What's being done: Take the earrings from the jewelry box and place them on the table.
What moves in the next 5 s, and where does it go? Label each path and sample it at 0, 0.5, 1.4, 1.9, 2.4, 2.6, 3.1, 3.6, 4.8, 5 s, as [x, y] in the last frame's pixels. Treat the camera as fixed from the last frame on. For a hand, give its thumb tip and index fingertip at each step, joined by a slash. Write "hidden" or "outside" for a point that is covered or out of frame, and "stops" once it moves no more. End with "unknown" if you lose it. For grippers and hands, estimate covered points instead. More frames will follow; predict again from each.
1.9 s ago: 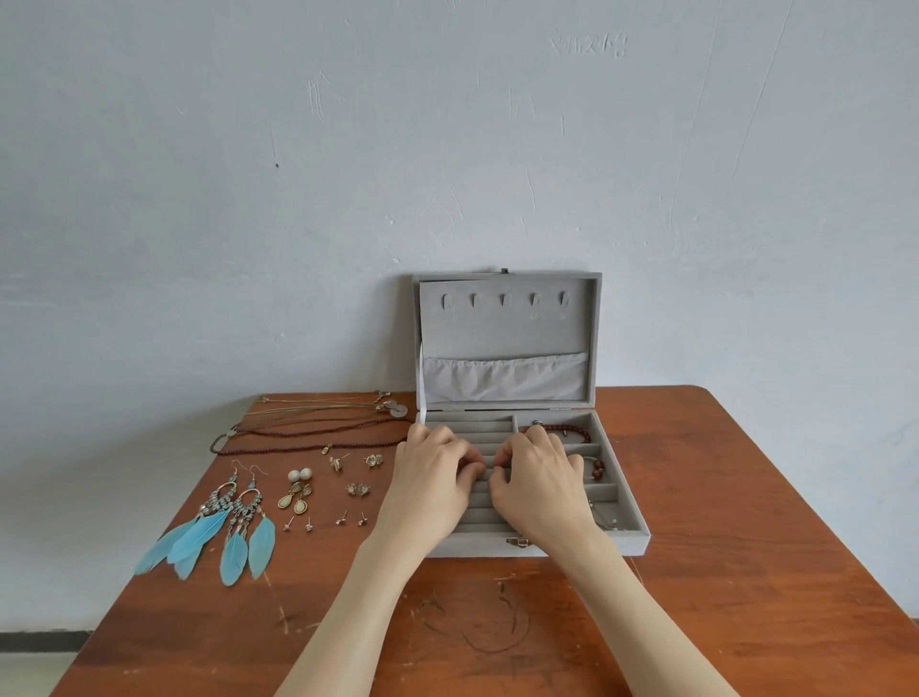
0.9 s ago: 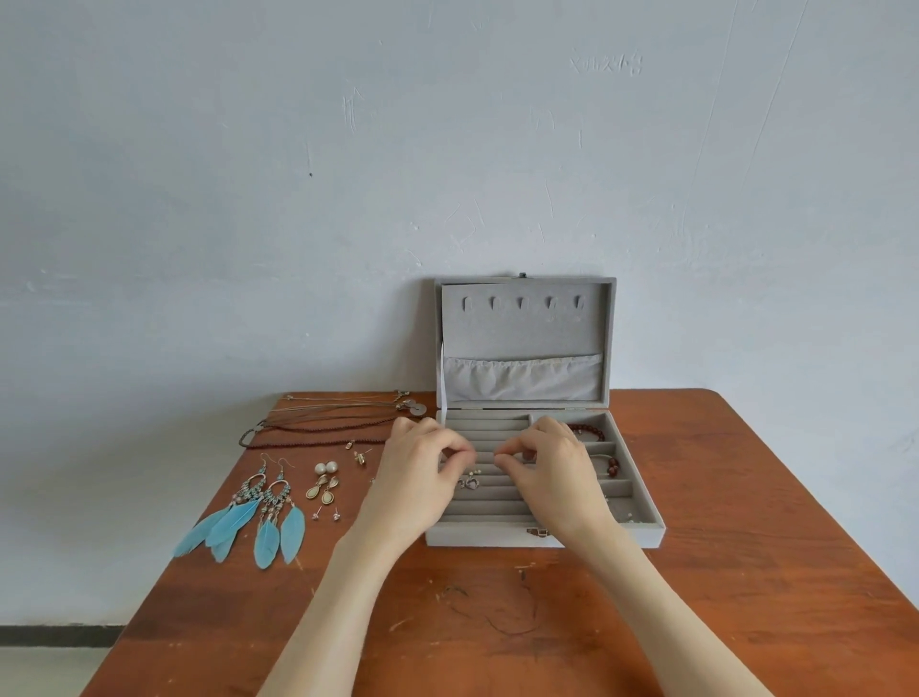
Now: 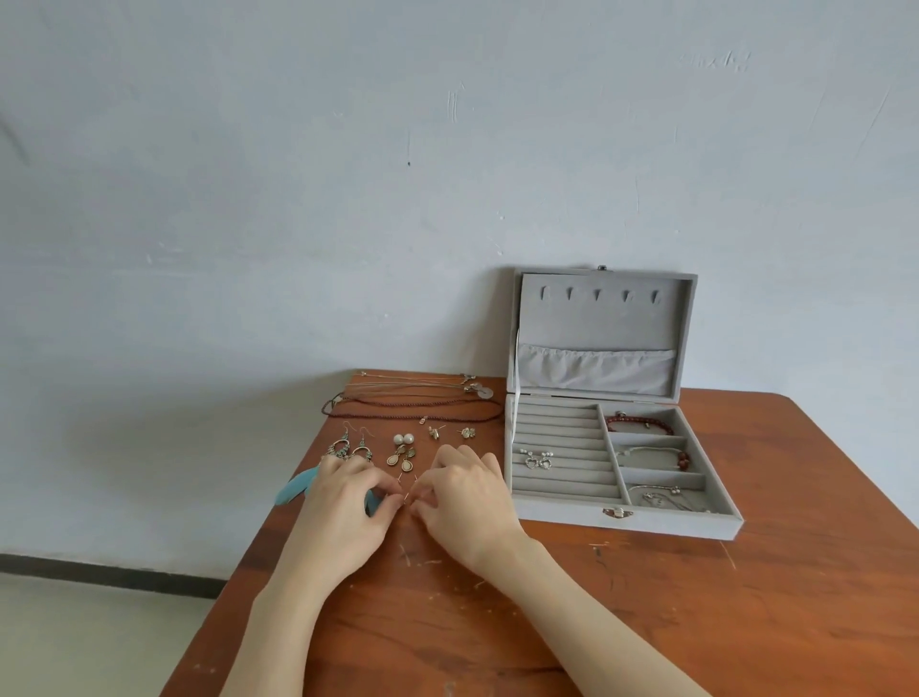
small silver stud earring: [409, 500] hidden hidden hidden hidden hidden hidden hidden [441, 504] [441, 504]
silver crystal drop earring: [528, 461] [528, 461] [535, 462] [532, 465] [524, 461] [472, 481] [448, 506] hidden [459, 506] [459, 506]
silver crystal drop earring: [544, 461] [544, 461] [547, 462] [545, 466] [544, 464] [521, 500] [486, 519] [483, 513] stops
left hand: [401, 483]/[402, 479] [407, 468]/[416, 464] [542, 441]/[537, 426] [537, 445]/[530, 440] [525, 436]/[527, 434] [474, 456]/[482, 454] [462, 482]/[454, 491] [462, 477]/[452, 483] [614, 441]/[615, 420] [634, 417]/[634, 398]
right hand: [415, 483]/[407, 474] [434, 484]/[423, 481] [554, 444]/[540, 435] [556, 443]/[550, 443] [555, 446]/[551, 445] [524, 479]/[520, 481] [489, 480]/[476, 485] [492, 478]/[481, 480] [659, 430]/[642, 421] [661, 424]/[645, 422]

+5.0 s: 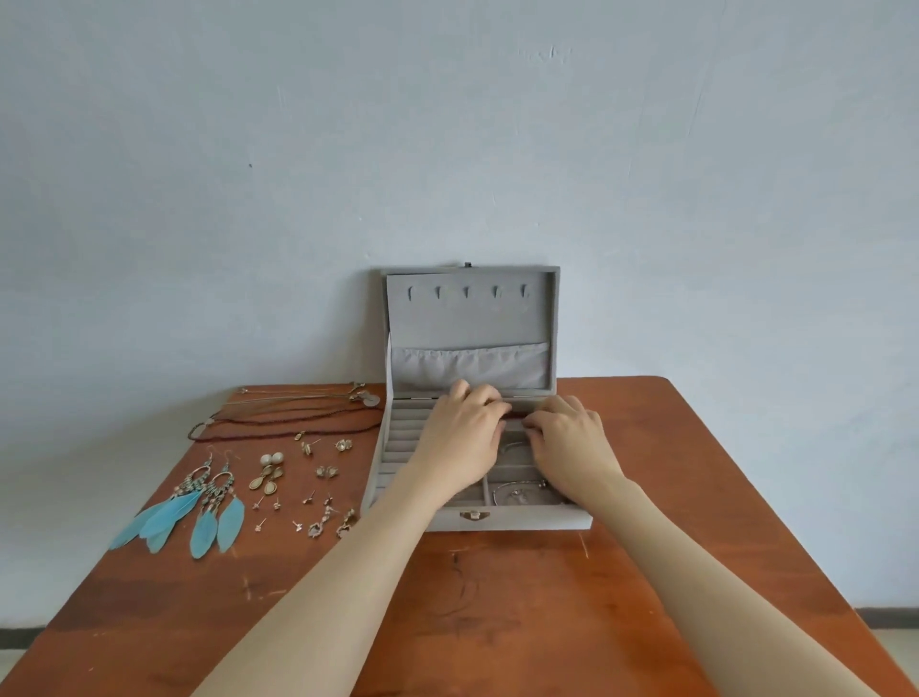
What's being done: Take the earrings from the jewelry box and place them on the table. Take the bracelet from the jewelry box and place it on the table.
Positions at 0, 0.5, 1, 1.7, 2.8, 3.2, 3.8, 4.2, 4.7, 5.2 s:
red bead bracelet: [517, 412] [514, 420] [513, 420] [511, 423] [465, 568] stops
white cord bracelet with red beads: [514, 447] [514, 447] [514, 447] [514, 447] [514, 447] [514, 447] [526, 445] [532, 435] [540, 477] [569, 586]
left hand: [504, 413]/[509, 393] [502, 429]/[505, 415] [506, 435]/[502, 421] [497, 402]/[501, 398] [444, 535]/[437, 542] [483, 455]/[485, 448] [508, 431]/[500, 433] [520, 414]/[525, 426] [507, 445]/[510, 447] [537, 538]/[535, 547]
right hand: [532, 417]/[523, 416] [528, 423]/[521, 423] [529, 428]/[521, 412] [523, 406]/[521, 403] [491, 548]/[503, 552] [551, 450]/[547, 451] [543, 434]/[548, 428] [538, 438]/[538, 436] [568, 456]/[563, 463] [593, 534]/[598, 545]

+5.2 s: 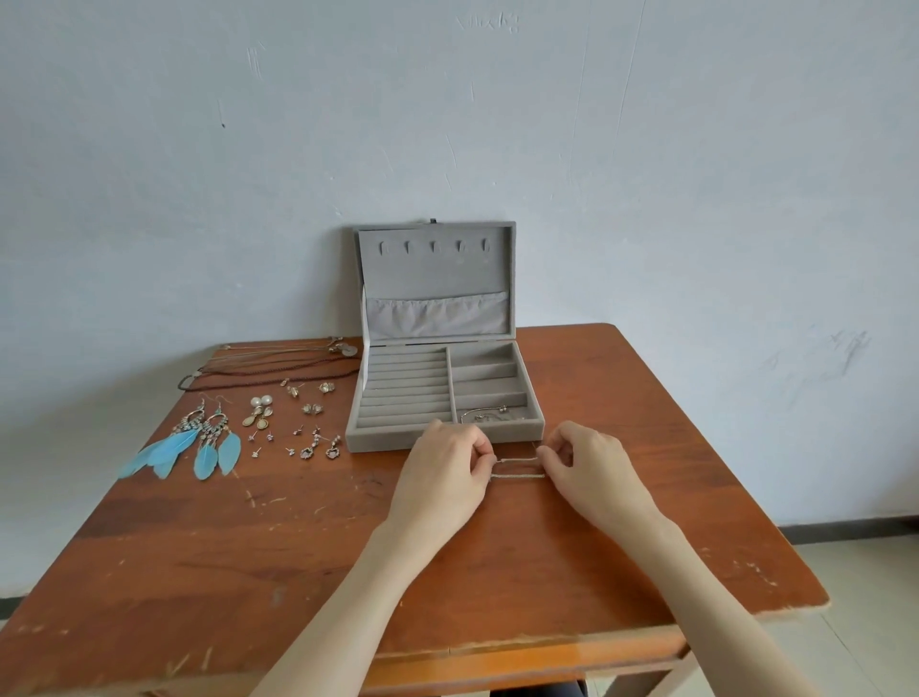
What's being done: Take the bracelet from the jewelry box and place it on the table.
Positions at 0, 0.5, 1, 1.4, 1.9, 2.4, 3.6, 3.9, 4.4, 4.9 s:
silver bangle bracelet: [485, 414] [485, 414] [489, 413] [486, 390] [384, 470] [339, 510] [329, 508] [329, 508] [329, 508] hidden
thin silver chain bracelet: hidden hidden hidden hidden hidden [472, 433] [495, 411] [496, 412] [471, 430] [446, 491]
left hand: [496, 444]/[495, 452] [467, 386]/[465, 382] [468, 392]/[460, 392] [478, 388]/[482, 388] [370, 439]/[380, 447] [329, 478]/[324, 477] [494, 408]/[498, 408] [495, 397]/[506, 402] [456, 422]/[463, 434] [415, 465]/[417, 485]
right hand: [542, 441]/[547, 451] [516, 385]/[518, 386] [513, 390]/[512, 391] [501, 375]/[498, 381] [410, 461]/[410, 462] [373, 479]/[378, 481] [504, 416]/[497, 412] [480, 423]/[479, 426] [488, 433]/[480, 441] [490, 465]/[483, 495]

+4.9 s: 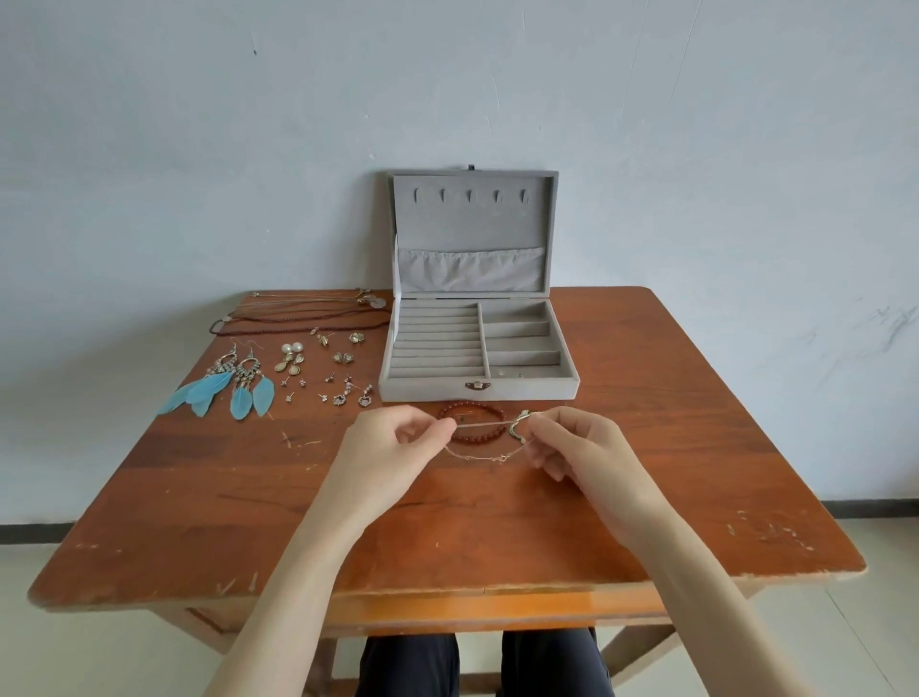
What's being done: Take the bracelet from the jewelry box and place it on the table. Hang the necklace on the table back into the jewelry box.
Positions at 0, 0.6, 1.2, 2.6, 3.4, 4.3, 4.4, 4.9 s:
thin silver chain bracelet: [485, 441] [479, 468] [482, 467] hidden hidden hidden hidden hidden
thin silver necklace with small pendant: [309, 293] [309, 293] [309, 293] [298, 300] [282, 249] [402, 223] [401, 221] [414, 208]
left hand: [454, 414]/[455, 434] [453, 450]/[427, 468] [455, 466]/[455, 441] [269, 284]/[274, 289] [286, 180]/[295, 189] [343, 195]/[367, 194] [362, 181]/[401, 199] [388, 202]/[399, 224]
right hand: [528, 419]/[520, 447] [508, 448]/[527, 459] [516, 463]/[506, 449] [318, 294]/[322, 299] [292, 282]/[284, 261] [388, 200]/[388, 214] [393, 187]/[387, 202] [438, 193]/[420, 207]

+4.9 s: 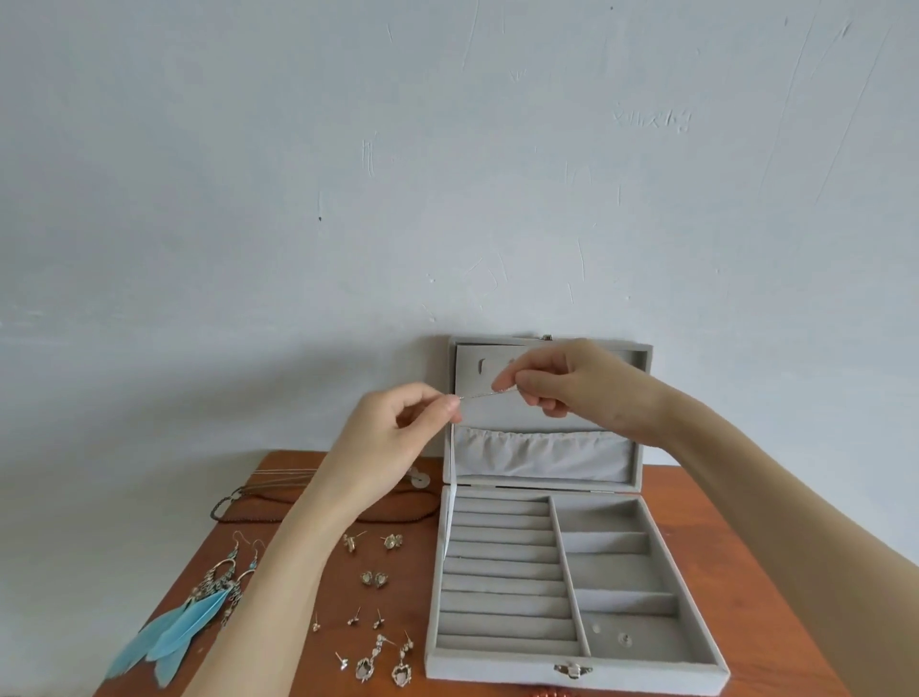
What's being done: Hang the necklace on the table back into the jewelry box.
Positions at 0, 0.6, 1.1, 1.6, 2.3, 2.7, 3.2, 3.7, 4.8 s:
thin silver necklace with small pendant: [484, 395] [498, 365] [498, 368] [495, 384] [491, 395] [490, 393] [492, 400] [485, 388] [484, 387]
thin silver chain necklace: [293, 471] [293, 471] [293, 471] [293, 471] [293, 471] [293, 471] [293, 471] [293, 471] [368, 474]
left hand: [456, 393]/[467, 419] [478, 340]/[454, 374] [473, 339]/[452, 375] [470, 383]/[479, 395] [506, 399]/[495, 426] [497, 396]/[495, 427] [493, 396]/[497, 417] [491, 414]/[493, 407] [312, 475]/[348, 457]
right hand: [514, 377]/[492, 395] [518, 370]/[520, 397] [524, 373]/[524, 405] [513, 401]/[519, 433] [527, 408]/[528, 431] [499, 433]/[504, 430] [525, 411]/[520, 418] [519, 425]/[507, 425] [408, 455]/[402, 456]

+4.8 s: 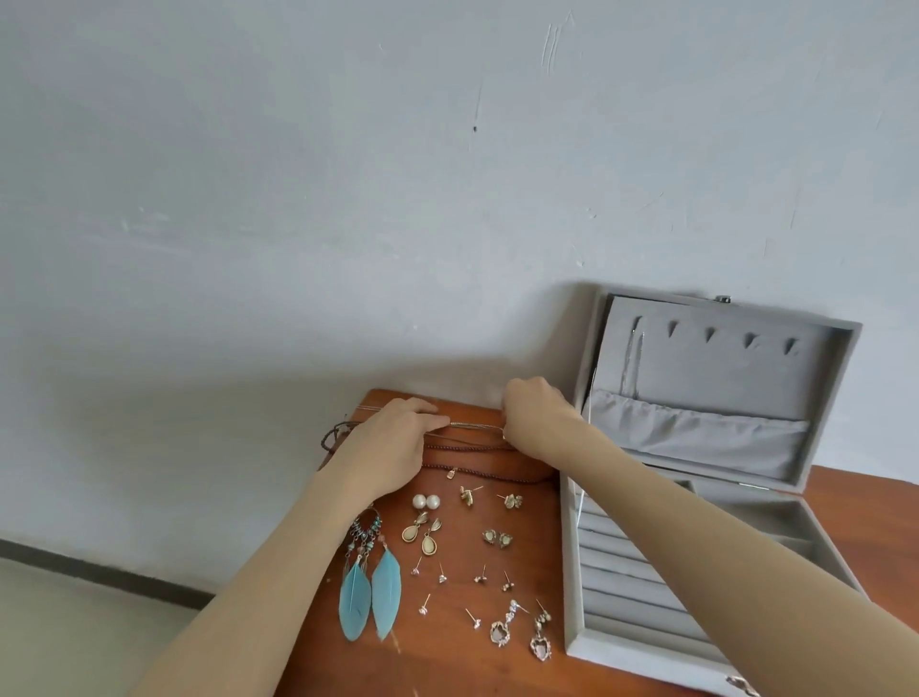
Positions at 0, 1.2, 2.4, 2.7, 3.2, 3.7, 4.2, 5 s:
thin silver chain necklace: [475, 425] [618, 373] [683, 346] [702, 361] [670, 376] [672, 362] [665, 365] [665, 365]
brown cord necklace with round pendant: [464, 444] [464, 444] [464, 444] [464, 444] [464, 444] [464, 444] [464, 444] [488, 404]
left hand: [420, 418]/[453, 404] [550, 360]/[552, 382] [662, 369]/[635, 394] [722, 375]/[727, 364] [680, 392]/[682, 371] [672, 412]/[675, 401] [471, 438]/[483, 414] [468, 361]/[469, 369]
right hand: [524, 412]/[513, 412] [697, 400]/[667, 386] [715, 370]/[702, 390] [713, 385]/[708, 388] [702, 405]/[688, 406] [706, 418]/[688, 405] [579, 429]/[563, 415] [481, 419]/[495, 433]

